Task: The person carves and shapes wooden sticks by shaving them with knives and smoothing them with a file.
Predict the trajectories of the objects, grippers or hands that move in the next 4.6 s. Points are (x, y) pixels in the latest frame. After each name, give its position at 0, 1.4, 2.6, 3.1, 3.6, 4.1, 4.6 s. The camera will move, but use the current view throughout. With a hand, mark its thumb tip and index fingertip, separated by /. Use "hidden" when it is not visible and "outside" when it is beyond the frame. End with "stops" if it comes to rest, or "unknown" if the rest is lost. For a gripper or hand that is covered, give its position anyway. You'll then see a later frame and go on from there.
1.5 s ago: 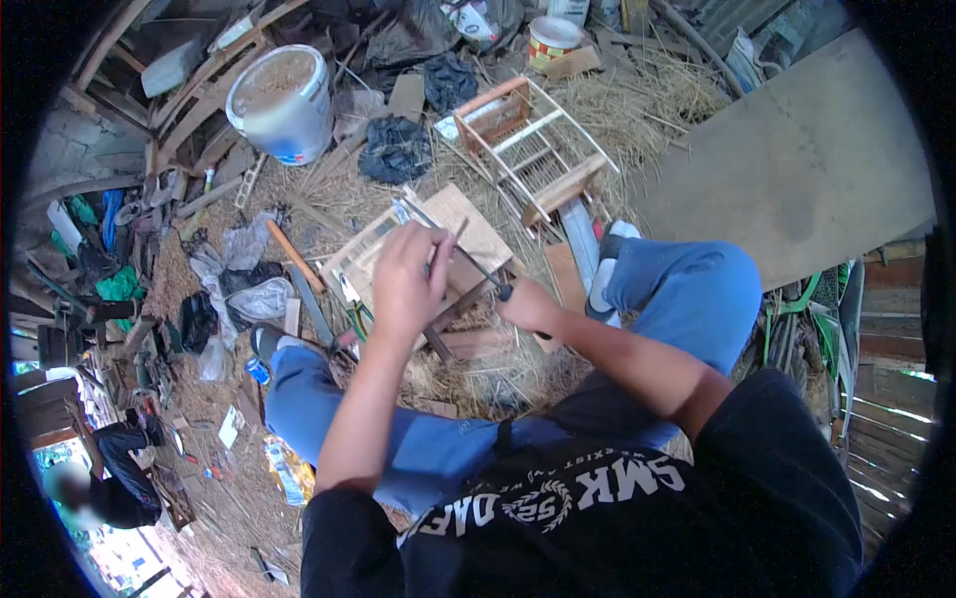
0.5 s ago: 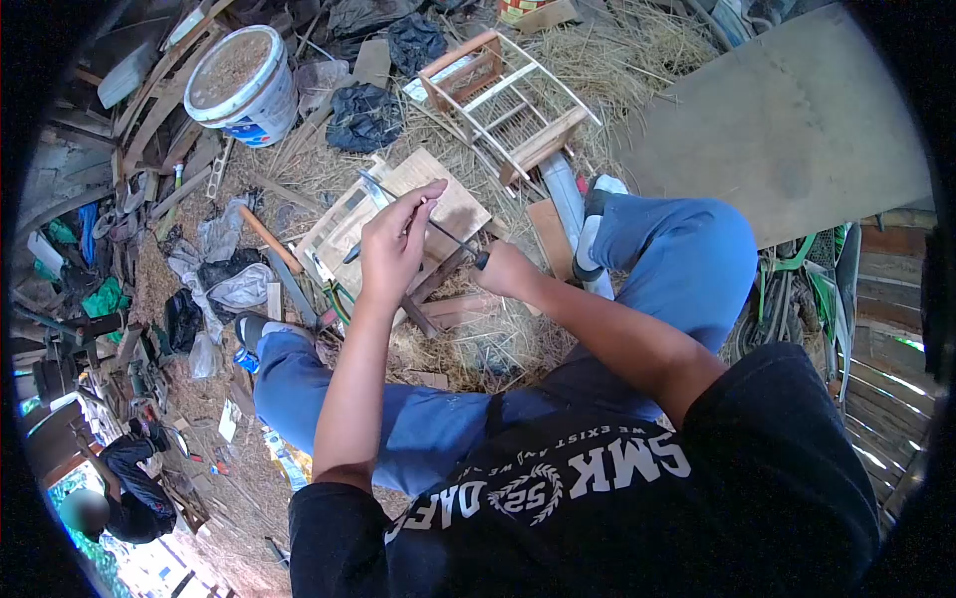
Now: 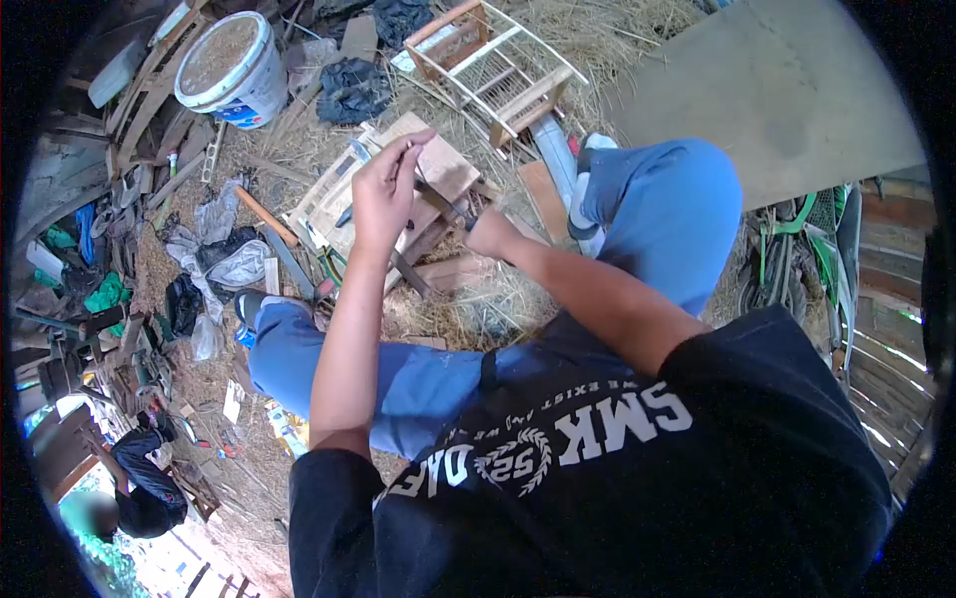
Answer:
thin wooden stick: (409, 161) (424, 278) (290, 247) (279, 288) (304, 270) (288, 268) (210, 303)
dark machete with curved black handle: (436, 199) (455, 206) (349, 280) stops
small hammer: (408, 272) (408, 272) (408, 272) (408, 272) (408, 272) (366, 254) (373, 321)
left hand: (417, 153)/(425, 141) (378, 277)/(387, 261) (282, 310)/(281, 308) (277, 324)/(275, 324) (309, 304)/(312, 303) (298, 310)/(304, 310) (264, 346)/(267, 344)
right hand: (469, 241)/(478, 243) (490, 227)/(494, 216) (396, 248)/(395, 232) (390, 233)/(393, 219) (407, 230)/(410, 210) (393, 276)/(412, 259) (414, 322)/(410, 306)

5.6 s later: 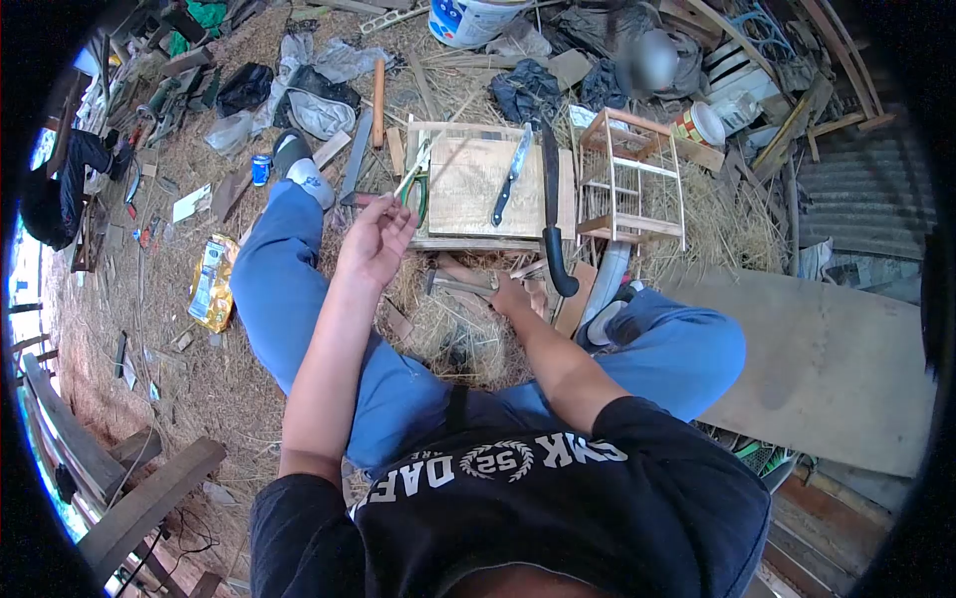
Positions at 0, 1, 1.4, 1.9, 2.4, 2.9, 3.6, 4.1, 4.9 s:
thin wooden stick: (423, 157) (331, 113) (362, 117) (394, 111) (421, 121) (444, 144) (481, 204) (491, 187) (494, 198)
dark machete with curved black handle: (551, 205) (551, 205) (551, 205) (551, 205) (554, 200) (577, 213) (636, 235) (642, 218) (601, 197)
flat pale wood strip: (526, 271) (481, 233) (424, 124) (460, 136) stops
left hand: (388, 196)/(388, 199) (322, 191)/(323, 192) (339, 191)/(337, 189) (373, 187)/(367, 183) (402, 179)/(383, 173) (414, 155)/(393, 150) (482, 179)/(475, 164) (502, 189)/(498, 179) (505, 200)/(504, 189)
right hand: (493, 293)/(500, 276) (527, 258)/(522, 256) (471, 120)/(468, 113) (507, 156)/(509, 146) (537, 232)/(559, 213) (560, 221)/(569, 227) (544, 251)/(519, 265) (538, 249)/(518, 266) (530, 240)/(515, 263)

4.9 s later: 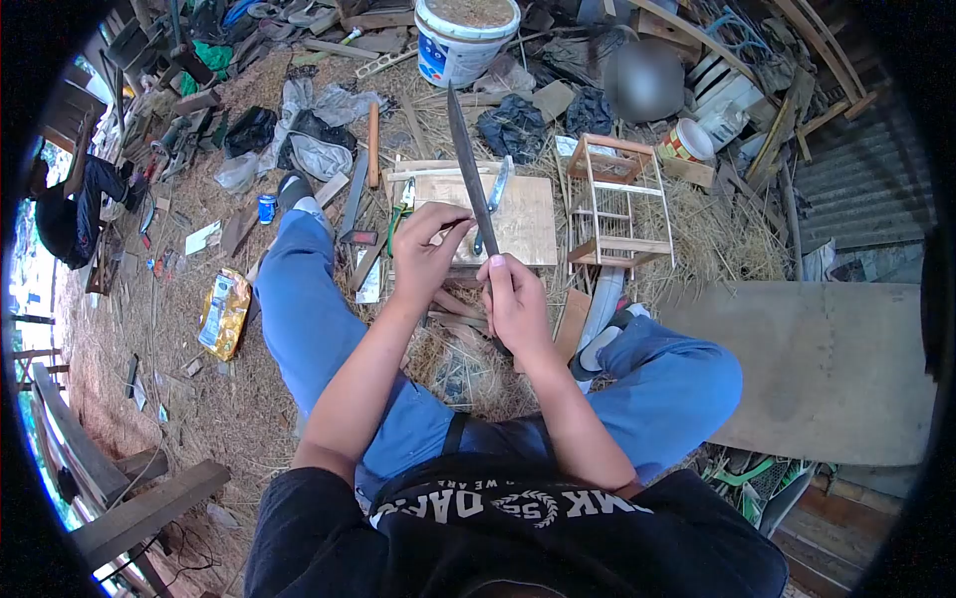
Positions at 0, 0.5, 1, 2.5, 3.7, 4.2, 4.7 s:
thin wooden stick: (457, 224) (456, 223) (456, 223) (455, 223) (438, 229) stops
dark machete with curved black handle: (474, 191) (468, 191) (473, 191) (474, 188) (497, 195) (492, 179) (481, 180)
left hand: (468, 225)/(466, 215) (465, 225)/(465, 215) (466, 225)/(465, 215) (465, 225)/(464, 215) (450, 230)/(447, 221) stops
right hand: (493, 261)/(482, 284) (490, 264)/(481, 285) (491, 260)/(483, 280) (488, 263)/(480, 281) (472, 265)/(473, 277) stops

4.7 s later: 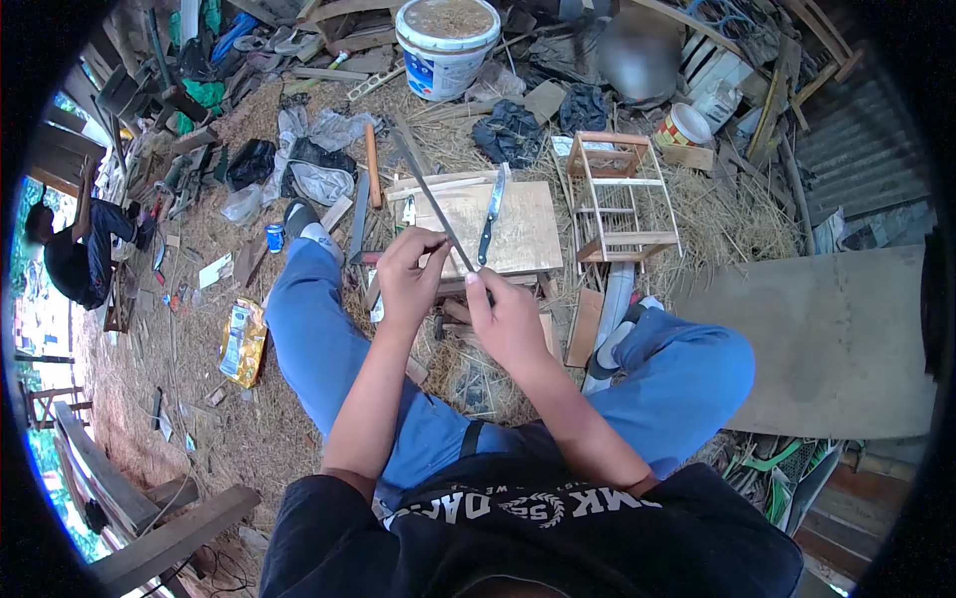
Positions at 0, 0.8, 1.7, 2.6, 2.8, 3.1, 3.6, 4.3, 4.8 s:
thin wooden stick: (439, 245) (443, 240) (458, 231) (435, 237) (430, 239) (397, 232) (353, 241) (347, 247) (357, 242)
dark machete with curved black handle: (436, 208) (441, 202) (444, 236) (447, 243) (447, 245) (445, 244) (438, 229) (454, 216) (451, 216)
left hand: (446, 241)/(442, 237) (440, 240)/(437, 232) (442, 237)/(441, 233) (423, 235)/(421, 229) (407, 232)/(406, 228) (359, 225)/(357, 224) (286, 244)/(291, 241) stops
right hand: (473, 276)/(479, 291) (475, 272)/(479, 288) (465, 281)/(468, 289) (466, 288)/(466, 300) (466, 288)/(468, 300) (466, 288)/(472, 300) (468, 265)/(494, 260) (502, 240)/(500, 225) (484, 252)/(489, 241)

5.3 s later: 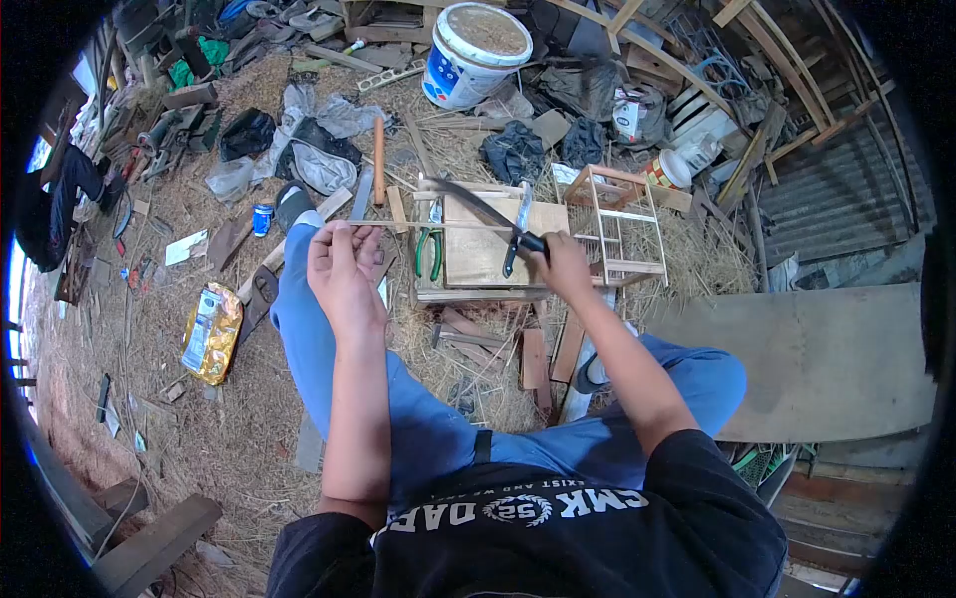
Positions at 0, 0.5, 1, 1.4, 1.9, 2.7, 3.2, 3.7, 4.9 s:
thin wooden stick: (427, 224) (426, 214) (438, 221) (511, 215) (609, 227) (724, 209) (731, 184) (716, 191) (719, 210)
shiny kitchen knife with black handle: (518, 226) (518, 226) (529, 230) (629, 178) (720, 158) (767, 163) (717, 197) (704, 213) (710, 164)
left hand: (337, 224)/(343, 222) (337, 225)/(341, 224) (352, 224)/(357, 224) (423, 231)/(428, 239) (550, 259)/(553, 259) (717, 228)/(716, 244) (722, 210)/(718, 223) (704, 224)/(705, 242) (707, 243)/(706, 257)
right hand: (539, 256)/(547, 245) (487, 275)/(506, 272) (520, 240)/(533, 245) (624, 199)/(619, 216) (702, 195)/(698, 203) (765, 204)/(749, 198) (734, 229)/(724, 217) (719, 234)/(723, 229) (719, 202)/(715, 209)

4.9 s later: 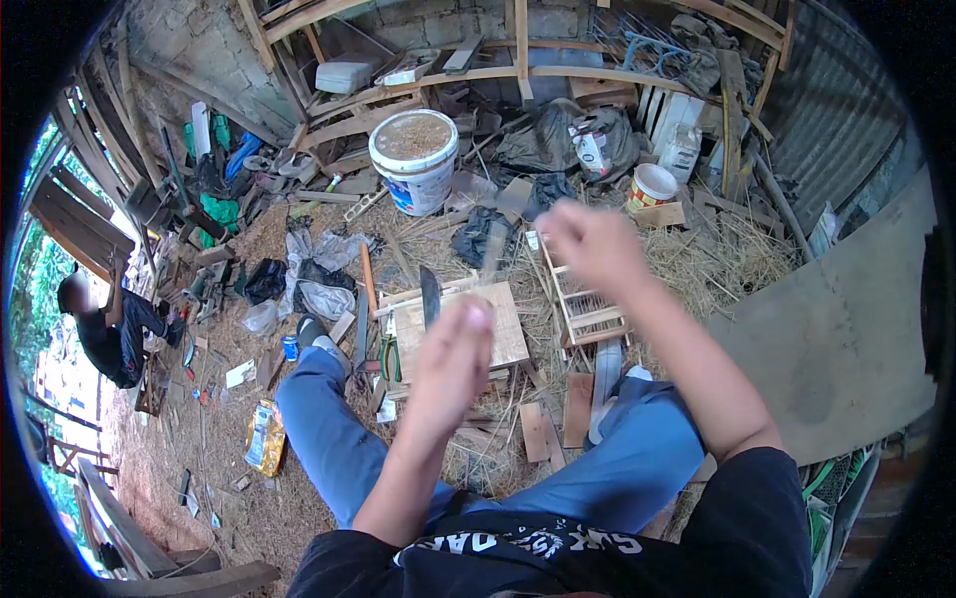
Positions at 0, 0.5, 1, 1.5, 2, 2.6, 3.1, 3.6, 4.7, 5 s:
thin wooden stick: (490, 262) (463, 259) (474, 263) (477, 310) (473, 274) (465, 278) (462, 276) (475, 273) (478, 282) (487, 311)
shiny kitchen knife with black handle: (508, 202) (464, 283) (466, 305) (586, 159) (466, 314) (467, 310) (474, 286) (466, 305) (469, 316) (536, 186)
left hand: (479, 309)/(490, 323) (456, 308)/(478, 312) (470, 313)/(486, 321) (471, 352)/(488, 365) (467, 323)/(485, 333) (465, 329)/(479, 332) (463, 327)/(475, 333) (474, 326)/(489, 334) (475, 333)/(491, 345) (485, 353)/(503, 363)
right hand: (537, 237)/(556, 243) (502, 294)/(526, 284) (500, 310)/(531, 292) (584, 188)/(598, 209) (495, 321)/(526, 302) (494, 319)/(527, 299) (501, 302)/(538, 290) (499, 313)/(536, 294) (500, 324)/(533, 303) (558, 211)/(576, 224)

